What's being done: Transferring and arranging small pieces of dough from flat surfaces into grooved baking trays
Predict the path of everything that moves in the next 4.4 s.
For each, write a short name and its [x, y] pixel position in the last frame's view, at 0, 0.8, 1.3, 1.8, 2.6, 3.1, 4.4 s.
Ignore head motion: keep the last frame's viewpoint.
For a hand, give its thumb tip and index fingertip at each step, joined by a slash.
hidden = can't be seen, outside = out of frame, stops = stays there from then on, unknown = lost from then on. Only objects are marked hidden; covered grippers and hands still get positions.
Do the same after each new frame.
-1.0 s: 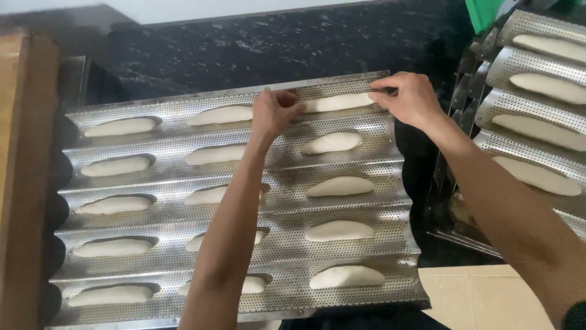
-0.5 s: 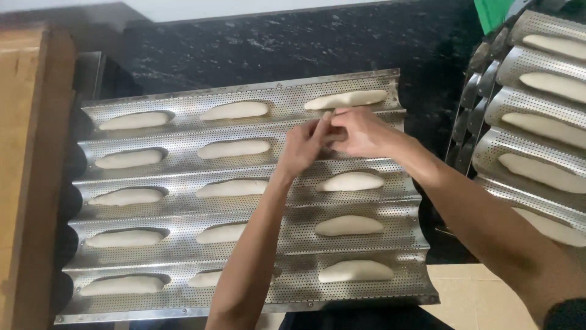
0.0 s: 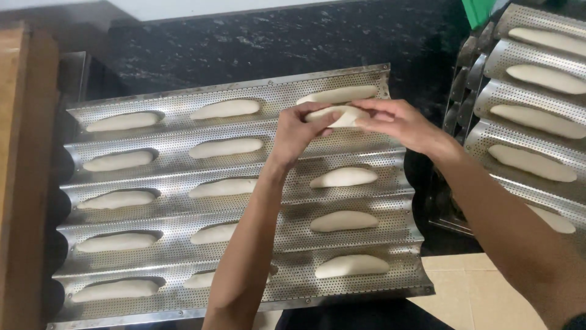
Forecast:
elongated white dough piece: [337, 116] [344, 134] stops
left hand: [342, 117]/[333, 106] [314, 141]/[303, 136] [311, 142]/[310, 135] [328, 167]/[329, 180] [329, 181]/[329, 168] [316, 181]/[315, 172] [337, 232]/[334, 217]
right hand: [358, 124]/[351, 106] [381, 130]/[381, 116] [379, 129]/[376, 117] [325, 185]/[321, 175] [383, 172]/[380, 154] [383, 172]/[381, 162] [349, 235]/[348, 213]

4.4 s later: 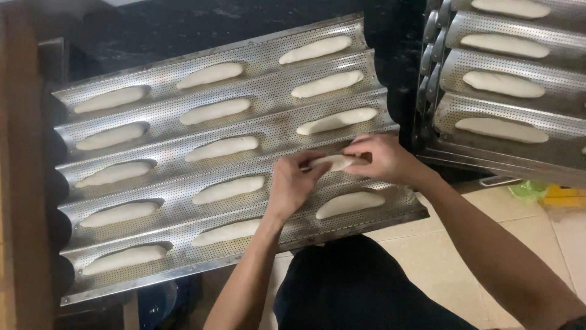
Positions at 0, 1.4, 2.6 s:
elongated white dough piece: [337, 162] [351, 157] [352, 166]
elongated white dough piece: [350, 204] [350, 204] [360, 194]
left hand: [331, 165]/[327, 155] [318, 172]/[317, 165] [356, 203]/[348, 180]
right hand: [344, 172]/[341, 155] [381, 155]/[377, 145] [384, 201]/[371, 179]

